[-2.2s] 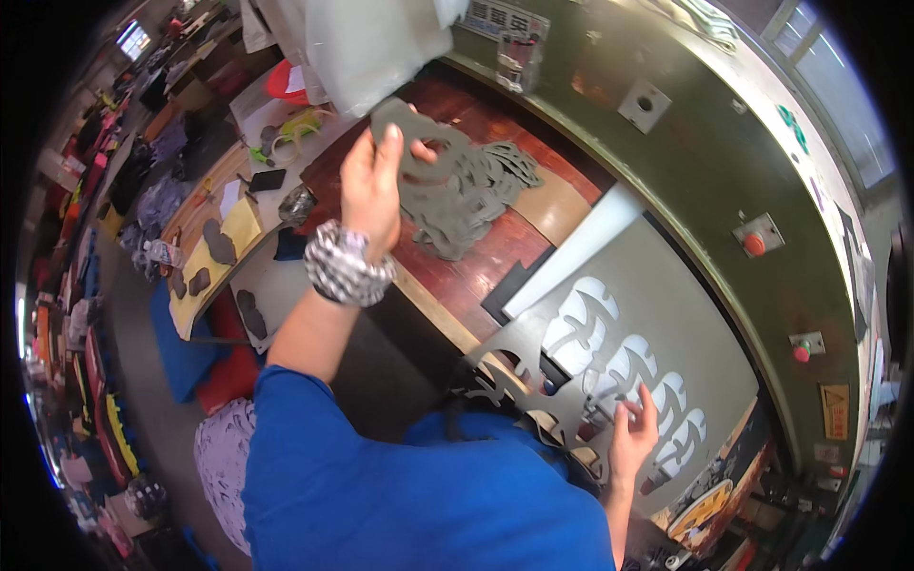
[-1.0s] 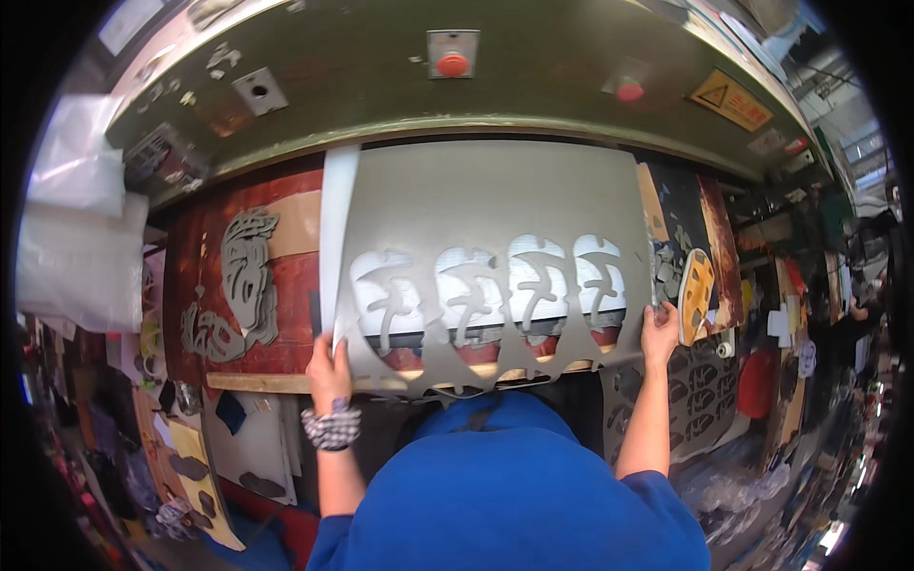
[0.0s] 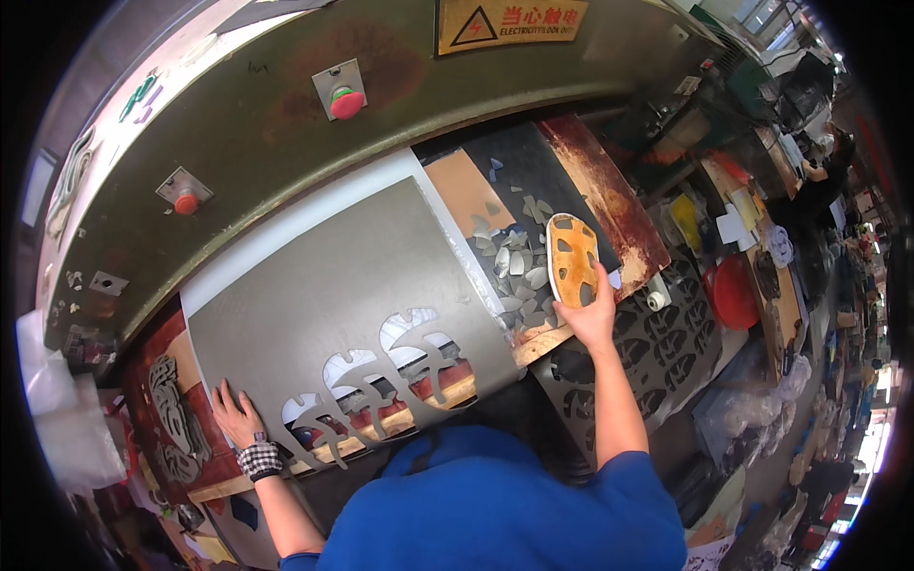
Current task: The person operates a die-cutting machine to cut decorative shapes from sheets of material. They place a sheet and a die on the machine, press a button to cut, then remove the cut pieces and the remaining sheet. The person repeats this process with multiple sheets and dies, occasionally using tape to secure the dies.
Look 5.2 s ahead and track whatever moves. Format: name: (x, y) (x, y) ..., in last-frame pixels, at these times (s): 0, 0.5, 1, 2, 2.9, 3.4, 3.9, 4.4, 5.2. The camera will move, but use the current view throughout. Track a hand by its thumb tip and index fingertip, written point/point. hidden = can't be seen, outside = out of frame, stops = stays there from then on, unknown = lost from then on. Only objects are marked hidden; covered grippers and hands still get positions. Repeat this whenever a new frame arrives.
grey sheet with cut-outs: (343, 314) (342, 321) (336, 323) (297, 359) (337, 374) (341, 406) (344, 438) (346, 435) (339, 426)
yellow sole-shaped cutting die: (573, 261) (555, 297) (548, 296) (284, 335) (284, 335) (284, 335) (316, 384) (347, 376) (316, 383)
white cutting board: (307, 221) (307, 221) (307, 221) (221, 341) (334, 336) (334, 421) (257, 394) stops
red wooden sliding press table: (378, 414) (378, 414) (378, 414) (351, 415) (364, 364) (381, 405) (396, 448) stops
left hand: (237, 394)/(220, 380) (235, 397)/(218, 384) (247, 393)/(227, 381) (233, 401)/(216, 385) (238, 431)/(239, 431) (257, 468)/(255, 465) (285, 478)/(274, 471) (281, 451)/(272, 451) (324, 462)/(316, 449)
right hand: (557, 302)/(596, 258) (608, 309)/(557, 286) (586, 319)/(527, 292) (278, 356)/(282, 296) (512, 292)/(538, 276) (448, 331)/(466, 307) (321, 482)/(305, 430) (356, 463)/(354, 406) (338, 418)/(326, 381)

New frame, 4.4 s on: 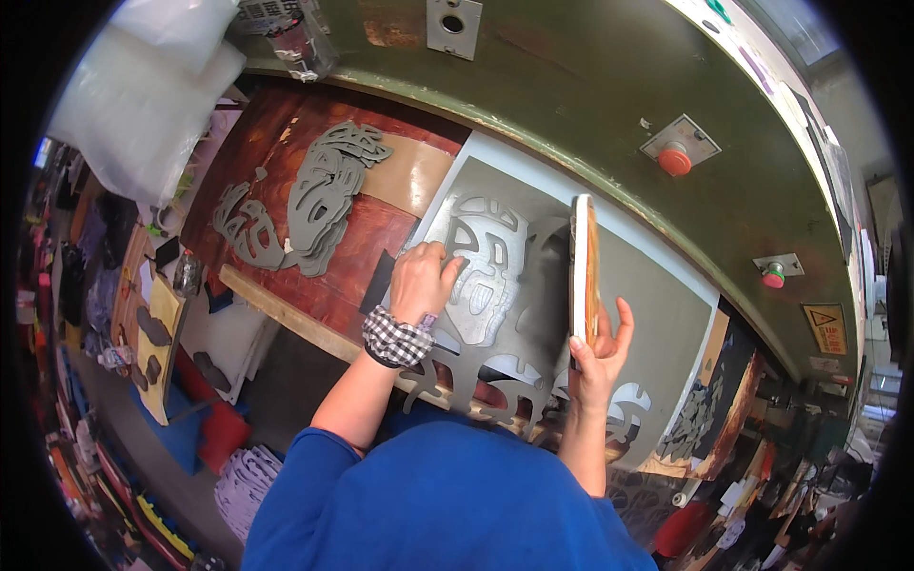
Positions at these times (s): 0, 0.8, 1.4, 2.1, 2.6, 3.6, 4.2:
grey sheet with cut-outs: (550, 314) (558, 302) (568, 268) (574, 265) (557, 307) (553, 341) (573, 336)
yellow sole-shaped cutting die: (584, 278) (585, 254) (602, 209) (602, 209) (580, 245) (655, 343) (664, 355)
white cutting board: (607, 214) (607, 214) (572, 262) (575, 247) (519, 322) (589, 222) (589, 222)
red wooden sliding press table: (457, 385) (457, 385) (497, 323) (513, 287) (482, 357) (474, 413) (474, 413)
left hand: (455, 264)/(442, 256) (507, 313)/(517, 296) (423, 211)/(418, 217) (424, 198)/(419, 207) (384, 247)/(377, 236) (526, 304)/(510, 306) (551, 340)/(571, 328)
right hand: (570, 338)/(620, 297) (554, 297)/(606, 261) (750, 265)/(779, 311) (691, 346)/(686, 354) (545, 287)/(606, 253) (635, 390)/(668, 349) (668, 413)/(670, 353)

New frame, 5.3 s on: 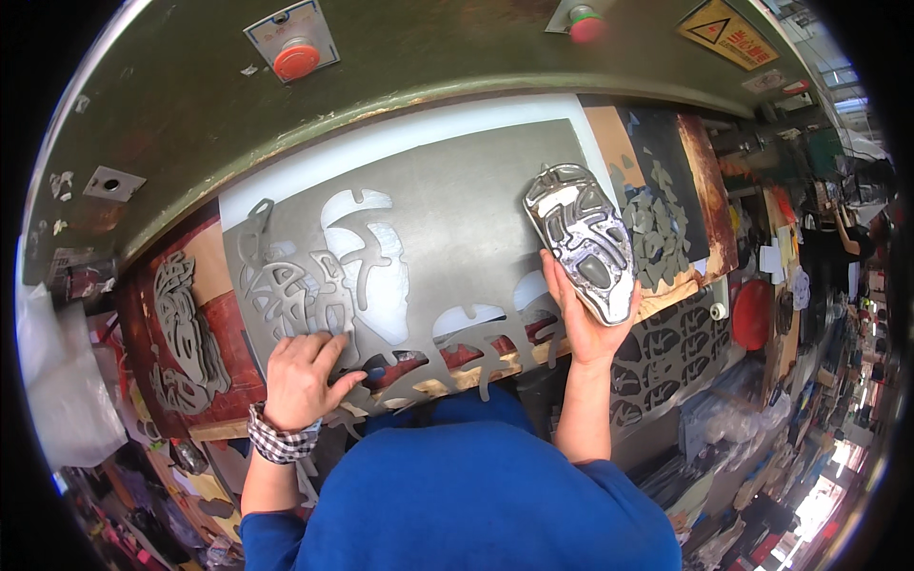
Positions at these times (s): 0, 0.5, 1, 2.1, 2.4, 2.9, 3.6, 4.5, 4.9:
grey sheet with cut-outs: (428, 264) (418, 272) (416, 261) (397, 198) (396, 193) (406, 224) (441, 291) (447, 276) (447, 276)
yellow sole-shaped cutting die: (581, 243) (492, 204) (460, 202) (448, 153) (445, 139) (434, 164) (574, 192) (678, 260) (680, 260)
white cutting board: (407, 136) (407, 136) (395, 258) (419, 172) (365, 174) (366, 201) (401, 144) stops
red wooden sliding press table: (457, 360) (457, 360) (421, 365) (406, 226) (390, 234) (417, 305) (492, 369) stops
left hand: (352, 368)/(341, 339) (322, 345)/(318, 330) (266, 376)/(250, 365) (233, 258)/(240, 266) (246, 267)/(247, 266) (250, 331)/(242, 322) (395, 229)/(380, 197) (300, 292)/(298, 299) (574, 246)/(560, 199)
right hand: (643, 280)/(585, 236) (500, 295)/(520, 231) (472, 266)/(487, 189) (537, 158)/(572, 133) (525, 193)/(550, 158) (444, 225)/(471, 156) (577, 256)/(610, 197) (708, 289)/(676, 257) (714, 292)/(674, 253)

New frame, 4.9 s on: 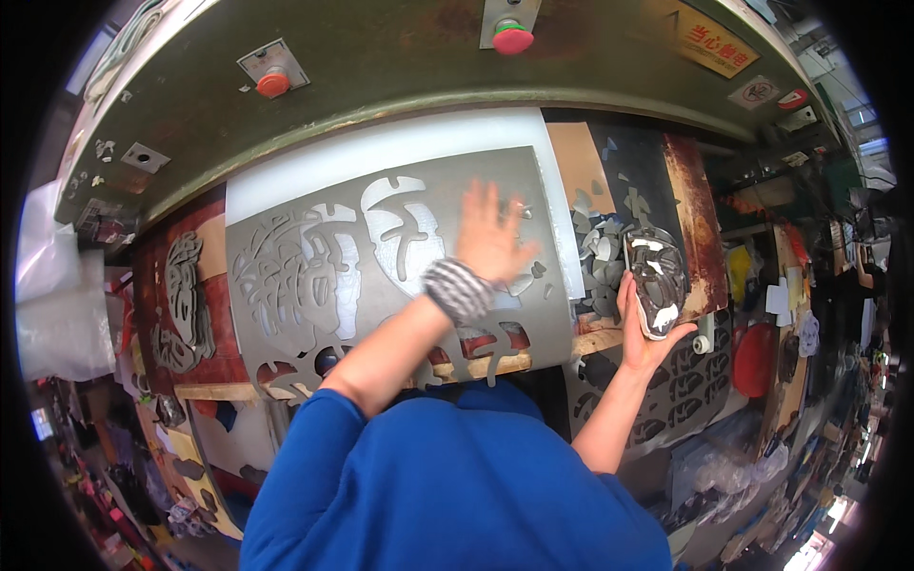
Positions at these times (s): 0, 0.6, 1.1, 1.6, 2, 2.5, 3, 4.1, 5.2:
grey sheet with cut-outs: (400, 271) (400, 271) (389, 243) (374, 204) (373, 184) (383, 203) (377, 256) (394, 293) (383, 306)
yellow sole-shaped cutting die: (657, 281) (528, 220) (495, 181) (493, 152) (490, 123) (490, 123) (483, 198) (655, 294) (635, 294)
white cutting board: (386, 146) (386, 146) (419, 214) (404, 188) (399, 176) (410, 168) (390, 161) stops
red wooden sliding press table: (450, 360) (450, 360) (407, 329) (393, 224) (393, 209) (404, 250) (364, 379) stops
left hand: (533, 255)/(520, 206) (375, 280)/(378, 262) (255, 330)/(236, 320) (243, 234)/(226, 223) (239, 231)/(227, 219) (239, 267)/(232, 259) (443, 282)/(437, 237) (536, 293)/(541, 269) (288, 215)/(286, 166)
right hand: (693, 317)/(651, 273) (530, 286)/(565, 231) (519, 222)/(566, 182) (493, 45)/(580, 29) (550, 146)/(585, 144) (555, 204)/(559, 217) (492, 255)/(529, 187) (641, 319)/(672, 291) (511, 307)/(534, 269)

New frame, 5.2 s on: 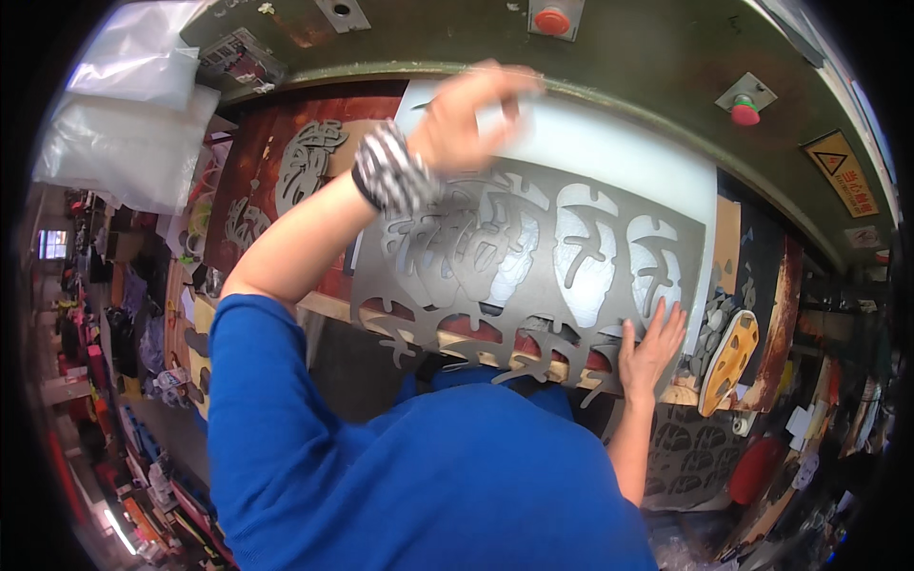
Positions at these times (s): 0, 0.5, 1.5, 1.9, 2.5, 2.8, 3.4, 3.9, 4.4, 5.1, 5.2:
grey sheet with cut-outs: (536, 271) (527, 252) (515, 256) (516, 259) (493, 255) (461, 250) (515, 257) (554, 309) (596, 528) outside outside
bunch of grey cut pieces: (450, 243) (449, 209) (438, 202) (371, 83) (344, 165) (205, 165) (282, 229) (282, 229) hidden hidden hidden
left hand: (516, 140)/(534, 94) (468, 303)/(504, 279) (449, 279)/(477, 257) (308, 70)/(350, 61) (284, 154)/(310, 139) (153, 182)/(165, 168) (316, 265)/(310, 242) (404, 282)/(408, 264) (629, 425)/(645, 412) outside outside
right hand: (628, 323)/(663, 300) (518, 313)/(530, 294) (480, 311)/(481, 291) (441, 324)/(451, 308) (466, 305)/(466, 299) (499, 300)/(497, 293) (658, 304)/(665, 298) (654, 399)/(652, 397) outside (196, 570)/outside outside

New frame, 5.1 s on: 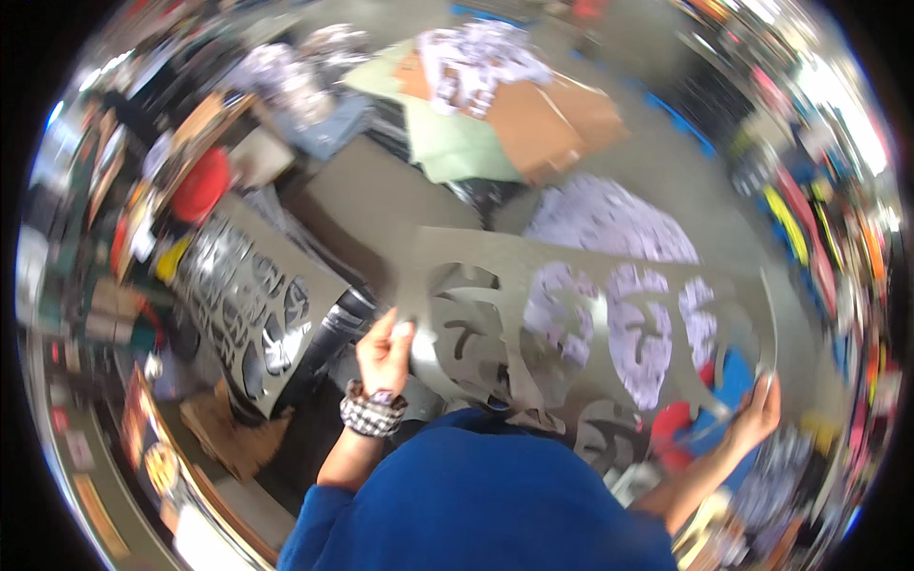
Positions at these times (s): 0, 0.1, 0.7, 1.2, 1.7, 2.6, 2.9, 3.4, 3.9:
grey sheet with cut-outs: (586, 335) (592, 293) (442, 230) (268, 234) (268, 281) (272, 298) (267, 286) (262, 292) (262, 294)
left hand: (405, 327)/(401, 304) (427, 290)/(421, 269) (296, 294)/(286, 286) (102, 266)/(96, 278) (368, 299)/(369, 295) (283, 365)/(296, 360) (284, 341)/(293, 331) (307, 362)/(315, 336) (286, 378)/(286, 378)
right hand: (762, 375)/(766, 363) (757, 321)/(758, 311) (604, 144)/(598, 138) (272, 62)/(280, 68) (482, 286)/(489, 280) (492, 279)/(494, 279) (463, 269)/(464, 270) (368, 260)/(371, 256) (338, 252)/(346, 248)

